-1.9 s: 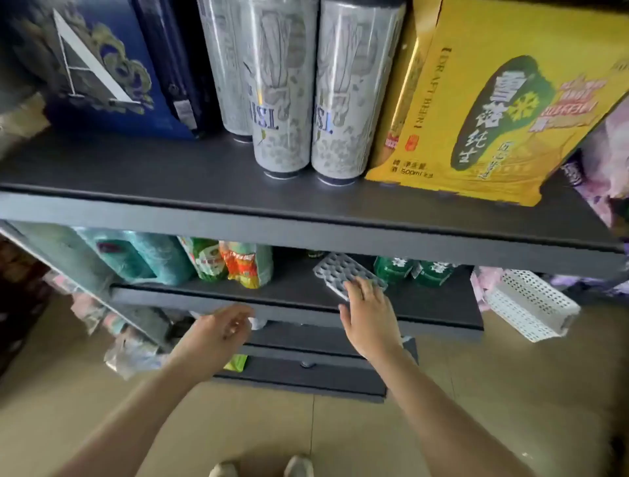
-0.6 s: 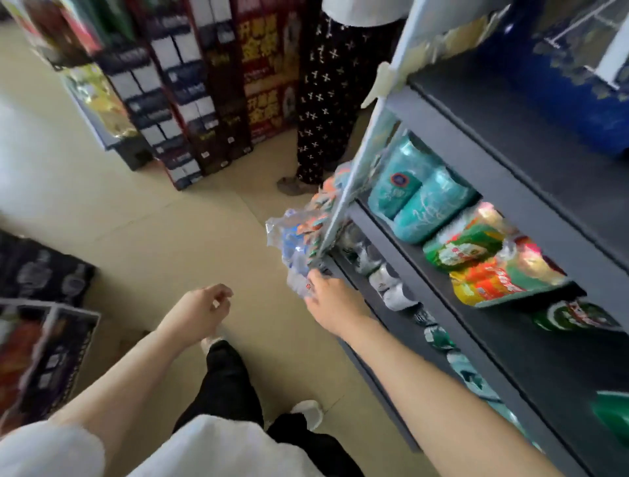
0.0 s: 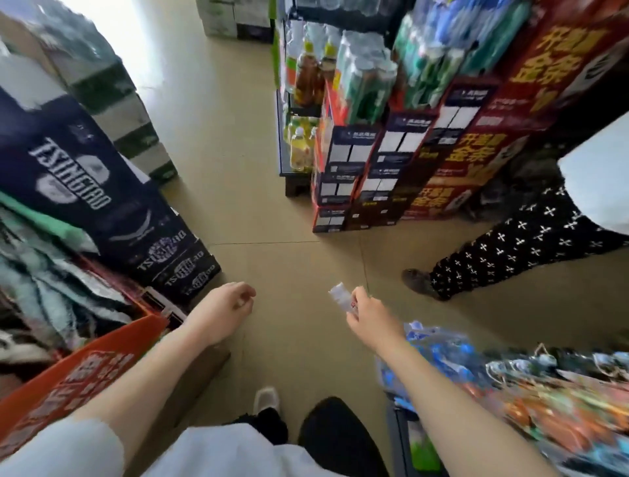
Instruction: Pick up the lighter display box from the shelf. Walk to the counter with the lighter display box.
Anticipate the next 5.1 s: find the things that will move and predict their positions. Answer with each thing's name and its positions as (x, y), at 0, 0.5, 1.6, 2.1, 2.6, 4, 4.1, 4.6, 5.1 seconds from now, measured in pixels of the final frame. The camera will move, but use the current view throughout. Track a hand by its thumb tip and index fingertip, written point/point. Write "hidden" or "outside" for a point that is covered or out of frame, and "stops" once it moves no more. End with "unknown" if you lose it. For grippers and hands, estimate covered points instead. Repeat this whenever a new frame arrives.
white perforated lighter display tray: (344, 299) (321, 160) outside outside outside outside outside outside outside
left hand: (252, 297)/(256, 290) (244, 171)/(244, 171) outside outside outside outside outside outside outside
right hand: (352, 310)/(357, 307) (328, 163)/(329, 160) outside outside outside outside outside outside outside

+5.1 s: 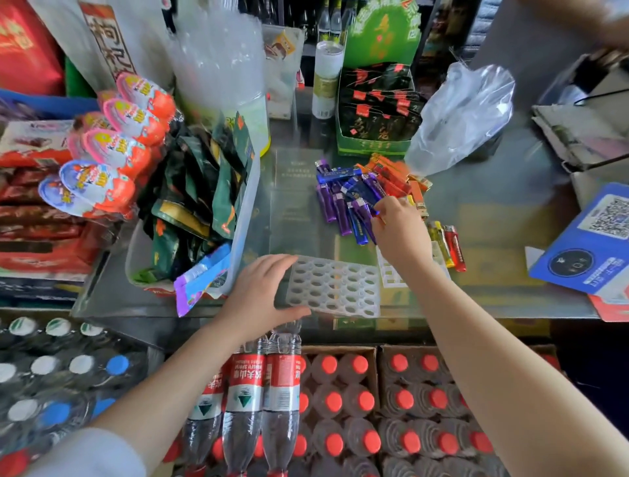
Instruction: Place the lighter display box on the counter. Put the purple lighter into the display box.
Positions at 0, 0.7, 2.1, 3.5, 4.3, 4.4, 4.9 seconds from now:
white perforated lighter display tray: (333, 287) (337, 283) (331, 270) (326, 283) (337, 273) stops
purple lighter: (365, 217) (344, 216) (301, 236) stops
purple lighter: (342, 213) (342, 213) (324, 206) (304, 254) (302, 248) stops
purple lighter: (326, 202) (326, 202) (326, 202) (326, 202) (326, 202) (326, 202) (309, 203)
right hand: (379, 214)/(380, 205) (335, 224)/(336, 224) (335, 217)/(339, 213) (308, 262)/(308, 254) (327, 211)/(319, 211) (313, 205)/(315, 204) (309, 221)/(314, 215)

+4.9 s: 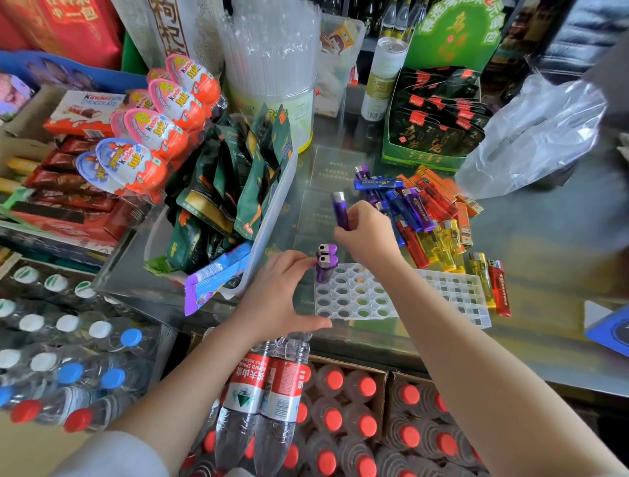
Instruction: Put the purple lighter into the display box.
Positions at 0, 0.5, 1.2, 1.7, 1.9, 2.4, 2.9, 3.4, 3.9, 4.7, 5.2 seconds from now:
white perforated lighter display tray: (357, 292) (353, 292) (354, 292) (369, 287) (364, 284) (374, 280) (373, 287) (372, 287) (372, 286) (367, 280) (368, 265)
purple lighter: (341, 211) (353, 277) (333, 275) (330, 274) (329, 272) (333, 256) stops
purple lighter: (419, 209) (419, 209) (419, 209) (419, 209) (419, 209) (415, 203) (397, 204) (341, 275) (334, 281) (333, 267) (333, 267)
left hand: (331, 320)/(320, 262) (332, 324)/(316, 263) (331, 324)/(320, 266) (334, 323)/(322, 266) (332, 320)/(321, 262) (344, 305)/(336, 244) (341, 311)/(332, 253) (338, 319)/(322, 260) (337, 317)/(321, 260) (337, 306)/(326, 251) (340, 291)/(327, 246)
right hand: (338, 230)/(345, 224) (335, 288)/(341, 281) (317, 283)/(334, 270) (321, 282)/(335, 272) (321, 287)/(341, 272) (429, 209)/(428, 206) (401, 225)/(402, 217) (335, 292)/(335, 283) (333, 293)/(333, 285) (382, 204)/(373, 206) (364, 179)/(368, 182)

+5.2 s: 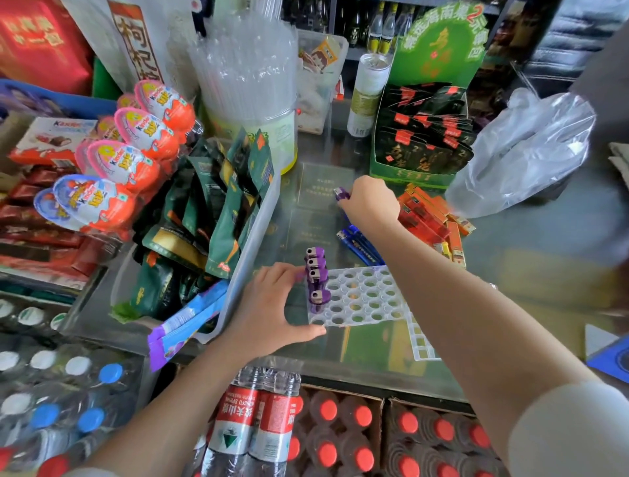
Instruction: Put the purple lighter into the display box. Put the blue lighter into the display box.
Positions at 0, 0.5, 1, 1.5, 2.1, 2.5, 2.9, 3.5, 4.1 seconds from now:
white perforated lighter display tray: (356, 296) (354, 299) (358, 299) (357, 301) (356, 310) (359, 308) (352, 314) (360, 309) (359, 312)
purple lighter: (342, 197) (358, 197) (335, 321) (324, 319) (319, 318) stops
blue lighter: (356, 248) (356, 248) (356, 248) (356, 248) (346, 249) (355, 251) (334, 270) stops
blue lighter: (366, 243) (366, 243) (366, 243) (366, 243) (366, 243) (366, 243) (366, 243) (361, 245) (371, 280)
left hand: (326, 327)/(313, 275) (325, 332)/(309, 276) (331, 345)/(305, 281) (326, 345)/(307, 284) (325, 339)/(315, 277) stops
right hand: (350, 200)/(355, 203) (349, 203)/(359, 197) (326, 333)/(334, 325) (315, 331)/(329, 326) (365, 248)/(361, 243) (348, 257)/(352, 252) (329, 281)/(335, 273) (372, 250)/(370, 240) (368, 278)/(369, 277)

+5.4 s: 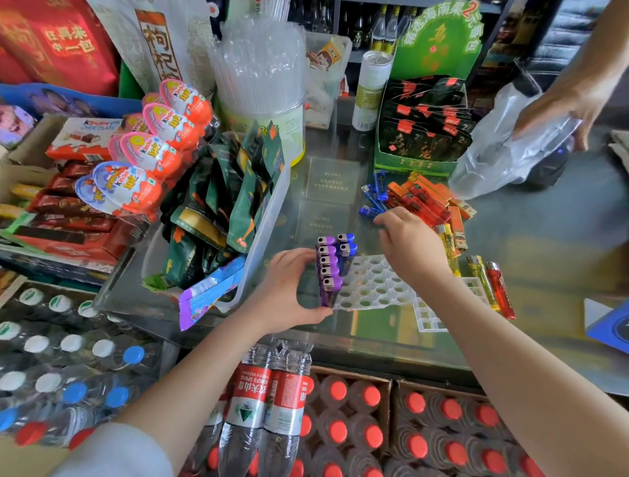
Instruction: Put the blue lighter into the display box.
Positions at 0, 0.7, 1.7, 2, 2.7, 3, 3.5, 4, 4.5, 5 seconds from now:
white perforated lighter display tray: (369, 282) (364, 285) (355, 293) (356, 293) (364, 278) (365, 276) (365, 276) (368, 273) (369, 270) (365, 274)
blue lighter: (371, 211) (376, 238) (348, 267) (341, 269) (346, 256) stops
blue lighter: (380, 185) (380, 185) (380, 185) (380, 185) (380, 185) (377, 177) (377, 193) (358, 274) (346, 276) (345, 274)
right hand: (389, 224)/(379, 216) (373, 243)/(374, 244) (349, 276)/(348, 262) (342, 280)/(342, 266) (389, 189)/(382, 189) (379, 183)/(382, 182) (368, 208)/(374, 208) (356, 282)/(365, 287) (343, 282)/(348, 272) (346, 292)/(356, 277)

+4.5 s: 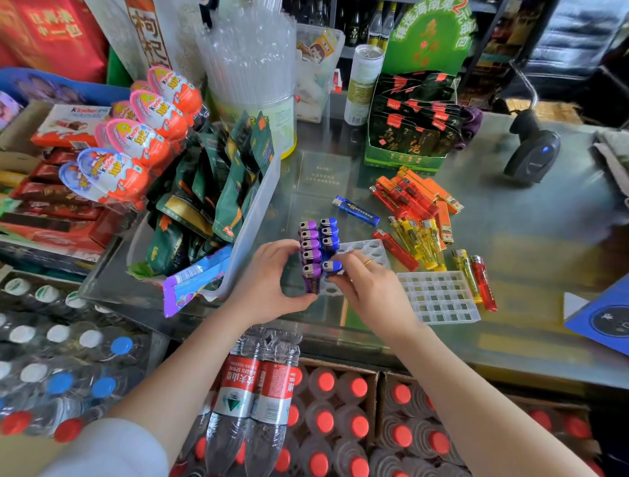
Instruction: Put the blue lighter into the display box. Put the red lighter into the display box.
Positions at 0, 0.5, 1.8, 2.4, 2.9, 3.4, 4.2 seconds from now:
white perforated lighter display tray: (356, 262) (351, 265) (355, 263) (355, 264) (358, 275) (362, 272) (359, 279)
blue lighter: (332, 267) (332, 265) (334, 253) stops
blue lighter: (356, 210) (356, 210) (345, 276) (337, 275) stops
red lighter: (396, 250) (396, 250) (396, 250) (396, 250) (396, 250) (385, 238) (370, 233)
left hand: (318, 292)/(310, 251) (317, 293)/(308, 247) (320, 301)/(305, 249) (321, 302)/(308, 250) (322, 299)/(323, 250) (319, 299)/(318, 262) (323, 298)/(318, 248)
right hand: (329, 272)/(334, 263) (332, 283)/(343, 268) (335, 289)/(344, 287) (330, 289)/(345, 284) (369, 268)/(365, 258) (404, 244)/(399, 241) (357, 238)/(358, 230)

